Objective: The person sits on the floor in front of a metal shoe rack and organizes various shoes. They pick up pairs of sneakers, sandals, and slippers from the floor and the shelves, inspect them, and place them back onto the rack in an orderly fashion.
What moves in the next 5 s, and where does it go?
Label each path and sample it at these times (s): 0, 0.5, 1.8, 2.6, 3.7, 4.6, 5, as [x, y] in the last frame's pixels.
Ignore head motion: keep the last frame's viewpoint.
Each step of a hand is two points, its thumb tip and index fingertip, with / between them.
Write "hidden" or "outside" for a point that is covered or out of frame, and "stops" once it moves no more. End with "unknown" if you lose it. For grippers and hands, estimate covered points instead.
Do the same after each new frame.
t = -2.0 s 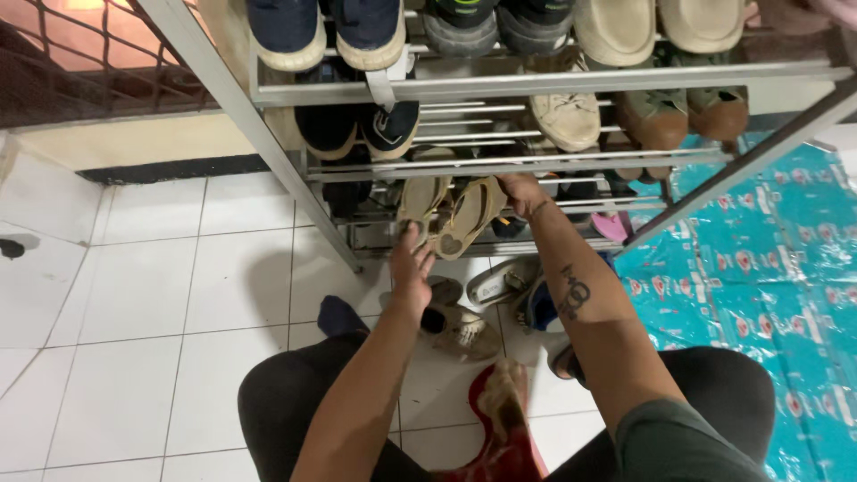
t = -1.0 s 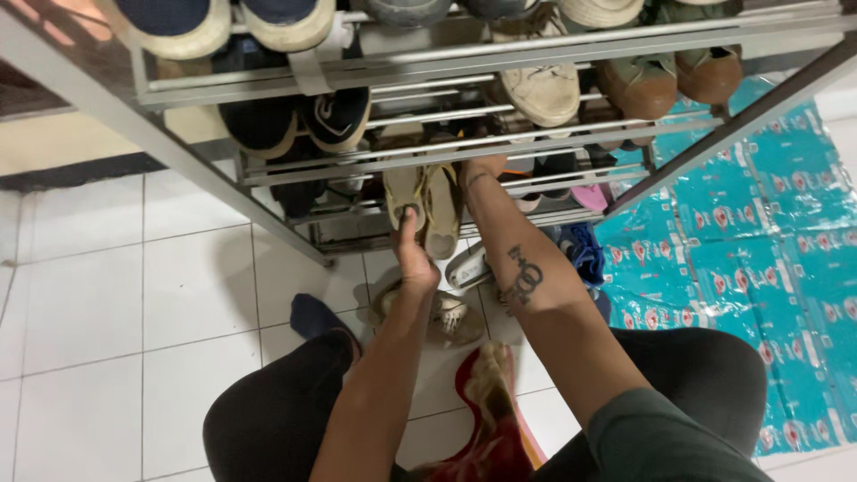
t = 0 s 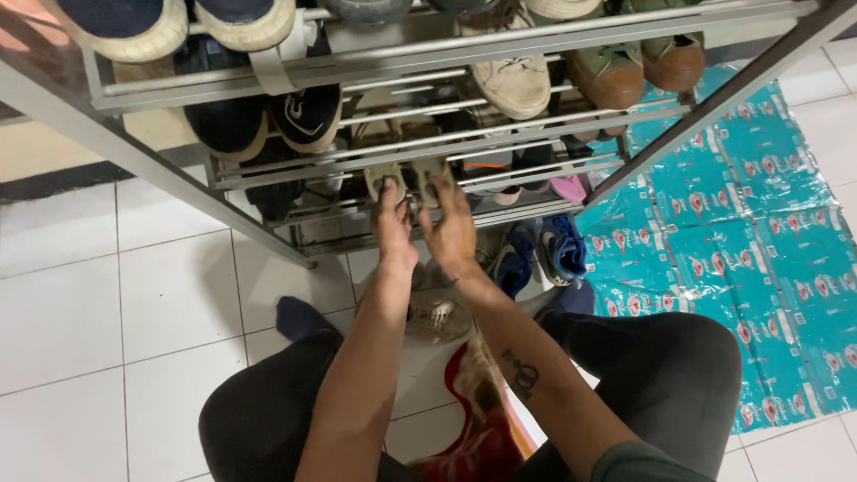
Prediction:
beige flip-flop: [379, 150] [385, 117] [379, 102] stops
beige flip-flop: [428, 158] [432, 117] [432, 93] stops
black loafer: [272, 190] [272, 190] [269, 172] [280, 176] [385, 257] [328, 272] [314, 277]
left hand: [390, 185]/[393, 182] [402, 153]/[395, 153] [311, 185]/[294, 165] [317, 207]/[300, 188] [371, 256]/[301, 236] [340, 272]/[344, 271] [336, 279]/[329, 269]
right hand: [422, 210]/[433, 177] [435, 149]/[445, 136] [415, 215]/[421, 194] [417, 226]/[422, 205] [450, 238]/[445, 230] [378, 246]/[378, 249] [306, 175]/[321, 175]

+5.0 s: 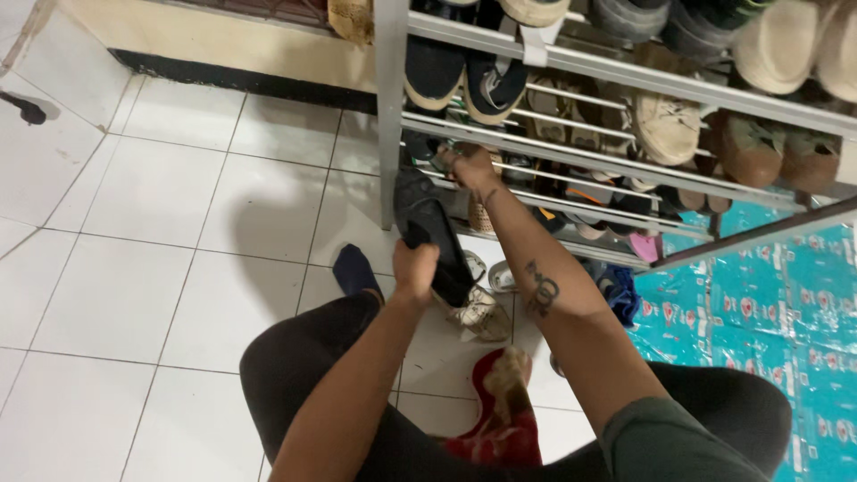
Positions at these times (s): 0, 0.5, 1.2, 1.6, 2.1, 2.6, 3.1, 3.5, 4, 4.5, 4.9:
black loafer: [431, 234] [434, 228] [435, 223] [428, 169] [418, 147] [421, 148] [419, 130] [418, 130] [429, 125] [436, 119] [437, 121]
black loafer: [422, 139] [453, 146] [495, 194] [469, 190] [464, 165] [470, 165] [475, 144] [469, 137] hidden hidden hidden
left hand: [433, 248]/[425, 237] [433, 245]/[424, 232] [423, 235]/[416, 213] [425, 178]/[405, 156] [415, 133]/[406, 123] [438, 188]/[423, 164] [418, 163]/[422, 155] [430, 139]/[430, 133] [461, 166]/[459, 139] [470, 135]/[458, 108] [461, 146]/[452, 118]
right hand: [439, 149]/[446, 155] [463, 139]/[462, 142] [516, 127]/[509, 130] [491, 139]/[483, 144] [452, 157]/[473, 145] [452, 215]/[465, 202] [461, 180]/[467, 175] [457, 156]/[462, 141] [508, 147]/[533, 127] [509, 154]/[536, 132] [540, 148]/[565, 132]

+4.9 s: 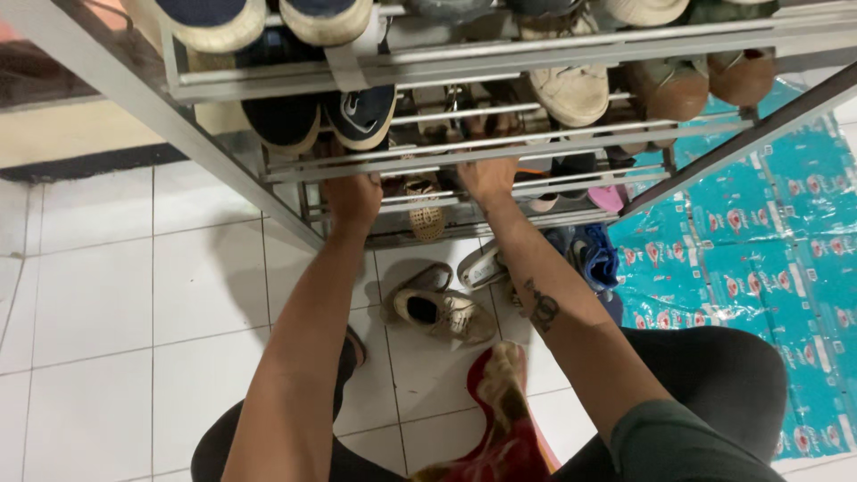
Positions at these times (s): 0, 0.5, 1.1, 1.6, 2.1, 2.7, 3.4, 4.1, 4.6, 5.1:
white lace-up sneaker: [568, 78] [568, 78] [568, 78] [568, 78] [557, 86] [552, 89] [508, 221] [455, 296] [473, 318] [476, 321]
left hand: [371, 167]/[349, 142] [391, 177]/[371, 153] [421, 195]/[408, 200] [426, 187]/[422, 188] [415, 178]/[414, 175] [407, 167]/[408, 164] [464, 234]/[431, 185] [452, 278]/[432, 287] [473, 308]/[455, 316] [488, 236]/[493, 229]
right hand: [455, 141]/[477, 115] [454, 174]/[477, 149] [527, 190]/[537, 179] [554, 153]/[582, 115] [546, 143]/[577, 98] [534, 135]/[563, 107] [551, 288]/[570, 258] [532, 327]/[517, 290] [542, 282]/[550, 264] [598, 210]/[602, 206]

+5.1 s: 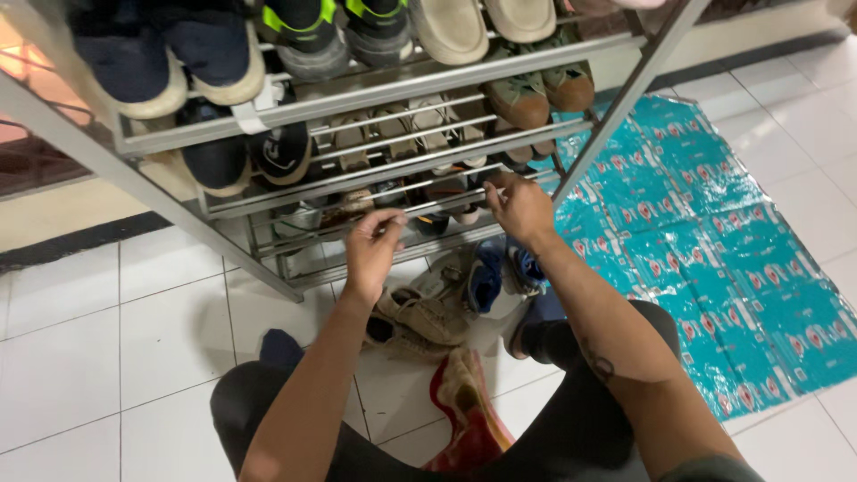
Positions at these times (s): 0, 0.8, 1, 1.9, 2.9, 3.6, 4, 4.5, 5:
black canvas sneaker: [214, 158] [214, 158] [214, 158] [223, 150] [245, 172] [365, 232] [398, 272] [401, 282] [402, 285]
black canvas sneaker with white mark: [281, 146] [281, 146] [281, 146] [281, 146] [307, 160] [425, 231] [444, 277] [440, 287] [438, 291]
left hand: [400, 219]/[404, 214] [323, 205]/[340, 220] [327, 199]/[337, 202] [248, 160]/[228, 180] [268, 186]/[270, 185] [368, 289]/[351, 284] [390, 318]/[376, 308] [392, 323]/[389, 317] [397, 321]/[379, 311]
right hand: [486, 186]/[491, 184] [580, 85]/[579, 90] [555, 117]/[553, 120] [429, 166]/[427, 167] [345, 171]/[348, 181] [435, 281]/[438, 273] [441, 320]/[442, 312] [438, 324]/[443, 313] [436, 320]/[435, 323]

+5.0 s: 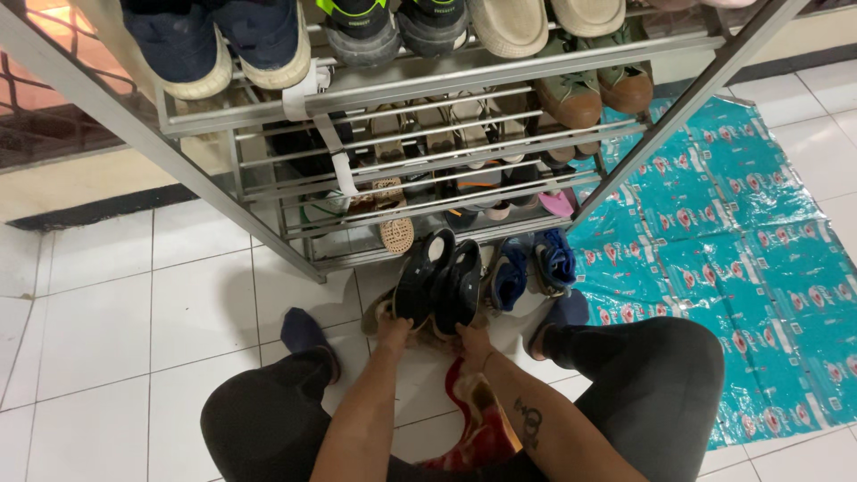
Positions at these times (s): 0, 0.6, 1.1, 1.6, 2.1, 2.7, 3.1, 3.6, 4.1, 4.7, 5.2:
black canvas sneaker: [422, 278] [425, 301] stops
black canvas sneaker with white mark: [458, 288] [461, 301] [461, 318] stops
navy knit sneaker: [266, 40] [266, 40] [266, 40] [275, 44] [271, 67] [235, 53] [237, 48] [289, 207] [336, 204] [242, 265] [215, 320]
navy knit sneaker: [182, 47] [182, 47] [182, 47] [182, 47] [182, 47] [182, 47] [182, 47] [182, 47] [182, 47] [182, 47] [166, 39]
left hand: [413, 314]/[395, 302] [396, 261]/[396, 250] [278, 138]/[233, 86] [311, 79]/[275, 41] [307, 83]/[273, 61] [287, 138]/[238, 51] [295, 147]/[260, 66] [285, 313]/[252, 276] [226, 279]/[99, 263] [299, 288]/[251, 265] [259, 351]/[200, 300]
right hand: [454, 317]/[452, 320] [448, 294]/[461, 280] [361, 193]/[363, 152] [415, 238]/[416, 203] [421, 179]/[420, 148] [304, 103]/[310, 88] [337, 94]/[323, 92] [382, 91]/[359, 136] [424, 182]/[413, 192] [374, 268]/[356, 243] [146, 139]/[121, 42]

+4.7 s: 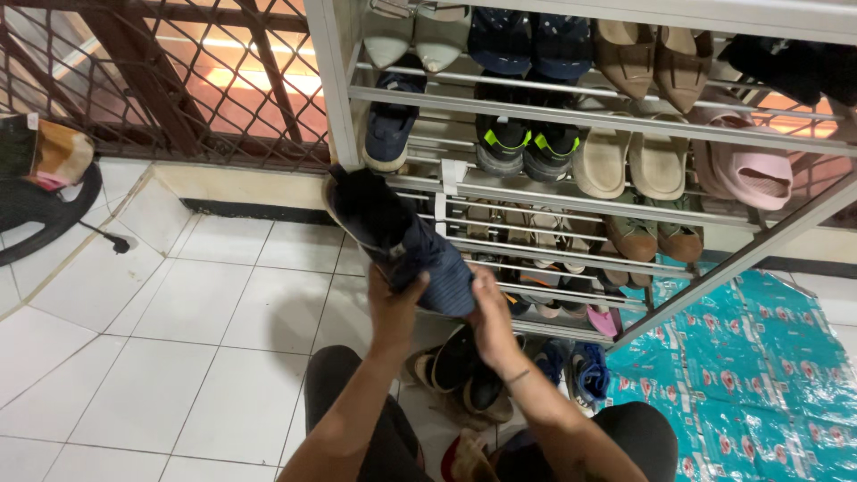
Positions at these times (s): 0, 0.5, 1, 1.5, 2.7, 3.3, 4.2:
navy knit sneaker: [404, 245] [380, 269] [391, 264] [419, 181] [427, 121] stops
navy knit sneaker: [392, 120] [394, 112] [418, 145] [513, 209] [557, 246] [532, 250] [497, 215]
left hand: [428, 273]/[401, 250] [391, 302]/[365, 259] [391, 291]/[366, 250] [401, 198]/[384, 177] [445, 160]/[428, 122] [504, 324]/[472, 277] [444, 171]/[444, 165]
right hand: [478, 279]/[468, 263] [383, 160]/[399, 112] [435, 176]/[445, 154] [531, 276]/[550, 257] [566, 315]/[584, 304] [555, 319]/[546, 304] [520, 269]/[513, 266]

